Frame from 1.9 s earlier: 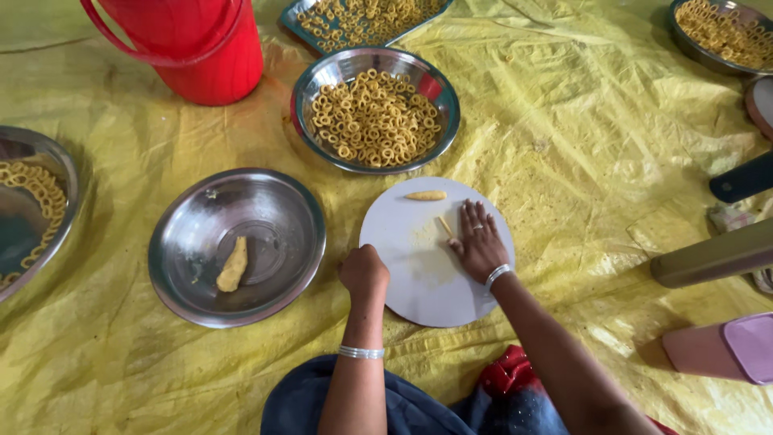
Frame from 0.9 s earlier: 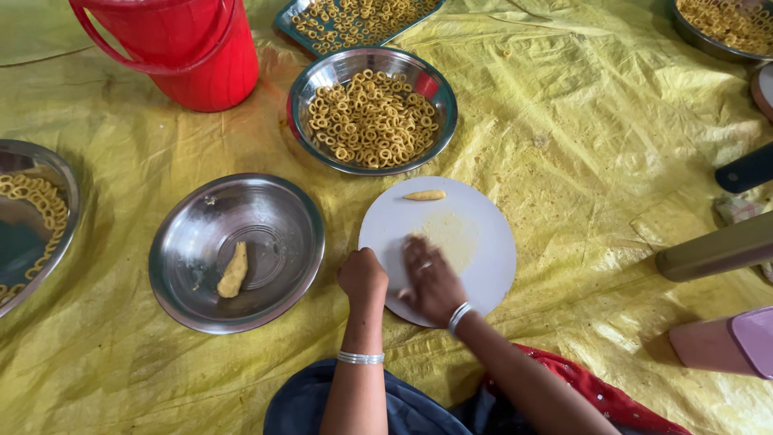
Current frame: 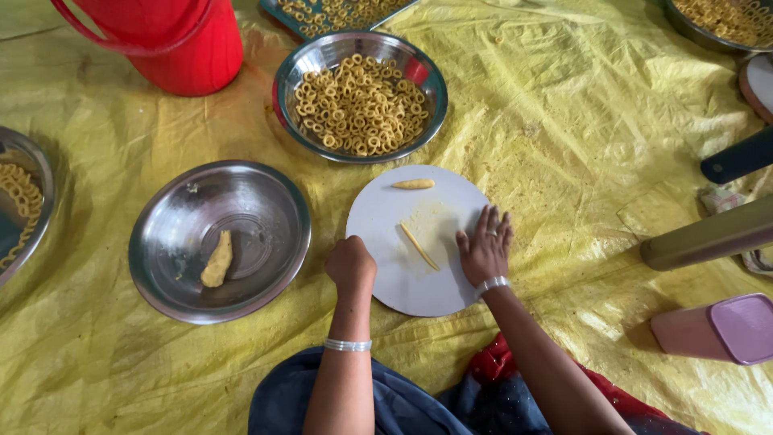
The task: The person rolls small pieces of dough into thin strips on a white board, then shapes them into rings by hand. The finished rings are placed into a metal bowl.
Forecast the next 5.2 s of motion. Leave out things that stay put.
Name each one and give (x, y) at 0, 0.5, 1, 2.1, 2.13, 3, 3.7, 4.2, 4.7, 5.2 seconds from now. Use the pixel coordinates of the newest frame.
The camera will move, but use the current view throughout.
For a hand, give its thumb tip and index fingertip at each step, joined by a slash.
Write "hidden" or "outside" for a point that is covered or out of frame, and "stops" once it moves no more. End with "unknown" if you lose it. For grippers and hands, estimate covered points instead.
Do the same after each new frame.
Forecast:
thin dough strip forming a ring: (418, 245) (405, 235) hidden (424, 270) (424, 268) (425, 252) (428, 264) (427, 269) (428, 269) (427, 281)
left hand: (358, 258)/(358, 255) (356, 256)/(356, 254) (347, 247)/(347, 250) (413, 272)/(420, 269) (413, 269)/(418, 265) (421, 248)/(419, 237) (421, 259)/(410, 233) (423, 263)/(409, 237) (425, 269)/(409, 237) (431, 275)/(408, 244)
right hand: (460, 227)/(490, 204) (405, 241)/(423, 203) (368, 282)/(373, 240) (440, 269)/(441, 261) (440, 268)/(441, 261) (437, 257)/(436, 249) (436, 265)/(441, 250) (435, 268)/(438, 253) (441, 267)/(435, 255) (438, 277)/(429, 267)

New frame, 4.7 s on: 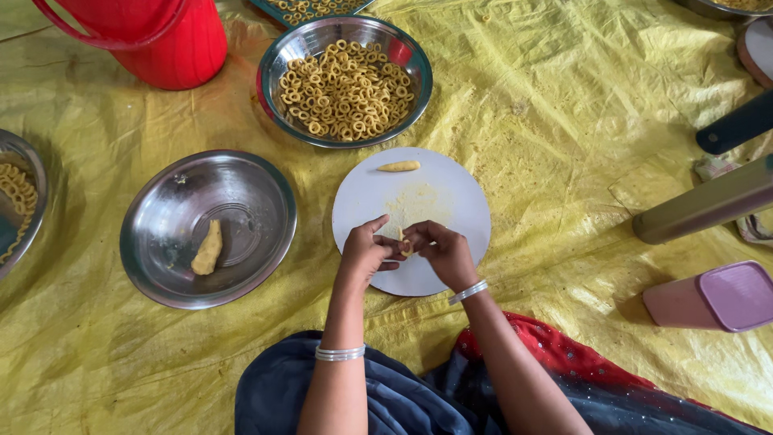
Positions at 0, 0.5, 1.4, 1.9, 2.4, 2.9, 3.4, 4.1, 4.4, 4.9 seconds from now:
small dough scrap forming a ring: hidden hidden (428, 237) (420, 240) hidden hidden hidden (411, 240) hidden hidden
left hand: (399, 247)/(385, 217) (404, 251)/(385, 224) (400, 210)/(398, 194) (358, 217)/(358, 206) (362, 223)/(362, 214) stops
right hand: (415, 244)/(408, 232) (410, 253)/(401, 243) (426, 237)/(419, 242) (426, 243)/(424, 234) (391, 274)/(421, 232) (388, 253)/(424, 215) (386, 245)/(415, 205) (399, 275)/(430, 234) (393, 264)/(424, 223) (386, 249)/(418, 208)

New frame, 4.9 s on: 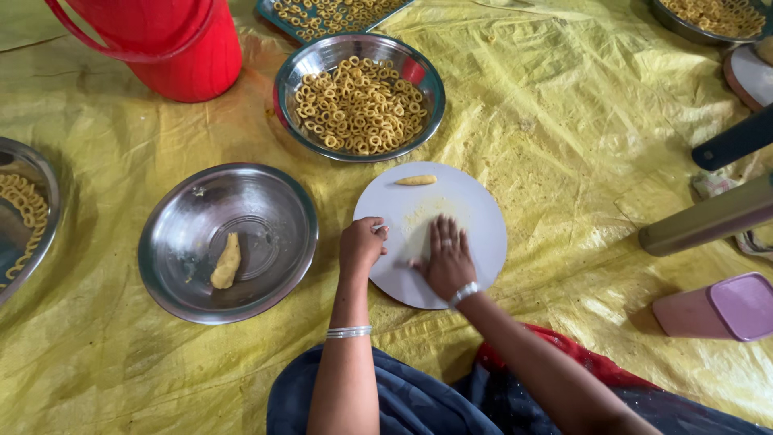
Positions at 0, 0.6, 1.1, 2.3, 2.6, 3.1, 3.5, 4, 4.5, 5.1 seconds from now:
small dough scrap forming a ring: hidden hidden (419, 251) (428, 246) (427, 245) (430, 247) (427, 244) (415, 235) hidden hidden
tapered yellow dough piece: (417, 180) (417, 180) (417, 180) (417, 180) (417, 180) (417, 180) (417, 180) (417, 180) (417, 180) (424, 202)
left hand: (387, 229)/(382, 222) (387, 230)/(385, 227) (415, 257)/(409, 269) (423, 244)/(424, 231) (422, 240)/(420, 227) (418, 244)/(420, 224) (421, 245)/(419, 224) (406, 239)/(415, 218) (361, 214)/(351, 186) (373, 215)/(378, 201)
right hand: (407, 259)/(437, 219) (440, 249)/(442, 226) (426, 241)/(425, 236) (435, 242)/(433, 223) (432, 242)/(431, 224) (435, 241)/(431, 223) (445, 232)/(439, 226) (435, 228)/(418, 235) (408, 124)/(390, 148) (429, 212)/(432, 194)

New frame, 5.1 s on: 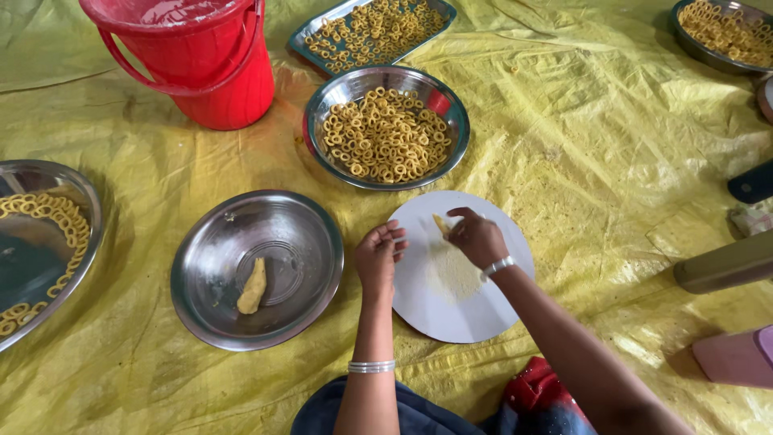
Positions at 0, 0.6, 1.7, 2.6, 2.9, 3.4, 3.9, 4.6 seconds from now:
tapered yellow dough piece: (443, 226) (450, 264) (425, 251) (447, 209) stops
left hand: (392, 239)/(397, 225) (440, 261)/(438, 261) (422, 254)/(422, 243) (407, 231)/(408, 226) (408, 245)/(403, 240) (402, 243)/(392, 242) (407, 239)/(394, 238) (406, 237)/(373, 238)
right hand: (449, 236)/(451, 218) (453, 273)/(452, 254) (478, 265)/(466, 258) (455, 208)/(461, 192) (447, 236)/(485, 202) (444, 254)/(483, 223) (421, 297)/(450, 257) (429, 295)/(457, 254)

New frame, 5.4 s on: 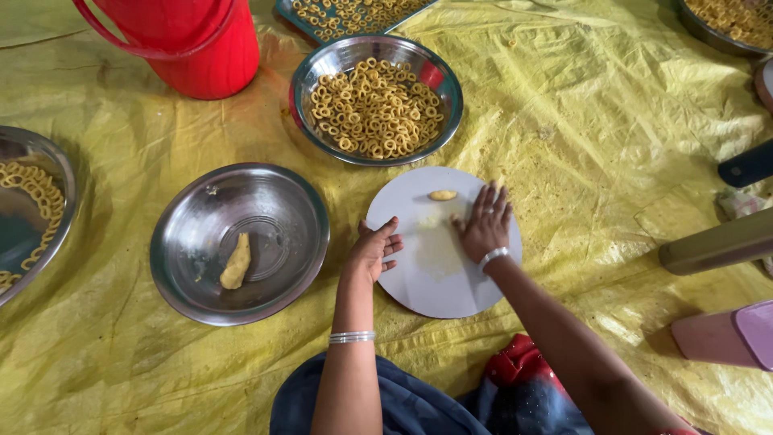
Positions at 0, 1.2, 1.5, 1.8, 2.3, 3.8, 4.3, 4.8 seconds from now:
yellow dough strip: hidden (451, 237) (450, 235) (449, 233) (448, 230) (427, 251) (449, 254) hidden
left hand: (397, 220)/(360, 222) (383, 219)/(355, 202) (387, 222)/(360, 205) (388, 223)/(361, 205) (388, 225)/(363, 208) (372, 248)/(366, 250) stops
right hand: (445, 222)/(479, 190) (440, 248)/(461, 203) (448, 266)/(457, 223) (441, 255)/(461, 210) (442, 236)/(471, 193) (420, 285)/(421, 230) (395, 264)/(416, 218) (399, 277)/(409, 228)

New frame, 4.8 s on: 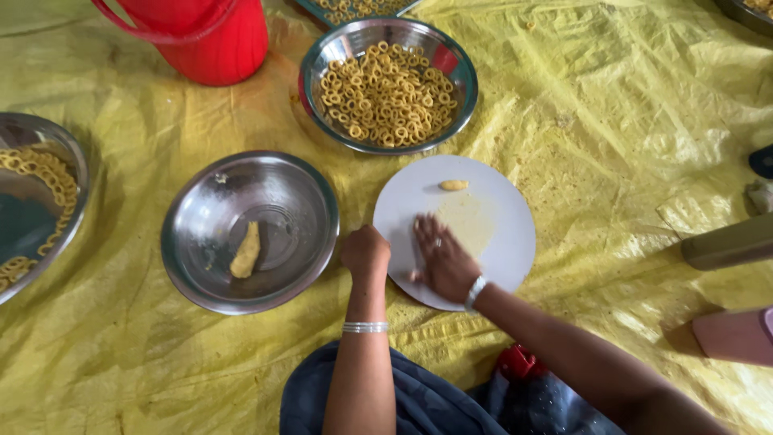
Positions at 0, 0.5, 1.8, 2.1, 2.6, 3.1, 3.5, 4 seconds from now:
yellow dough strip: hidden hidden (428, 234) (426, 235) (432, 225) (448, 224) (432, 230) (419, 238)
left hand: (381, 243)/(374, 243) (387, 245)/(374, 245) (383, 245)/(376, 246) (381, 246)/(374, 246) (378, 258)/(374, 255) stops
right hand: (407, 272)/(418, 221) (406, 271)/(411, 222) (414, 253)/(418, 196) (405, 263)/(407, 205) (416, 233)/(429, 180) (436, 260)/(456, 212) (429, 282)/(445, 227) (418, 301)/(428, 247)

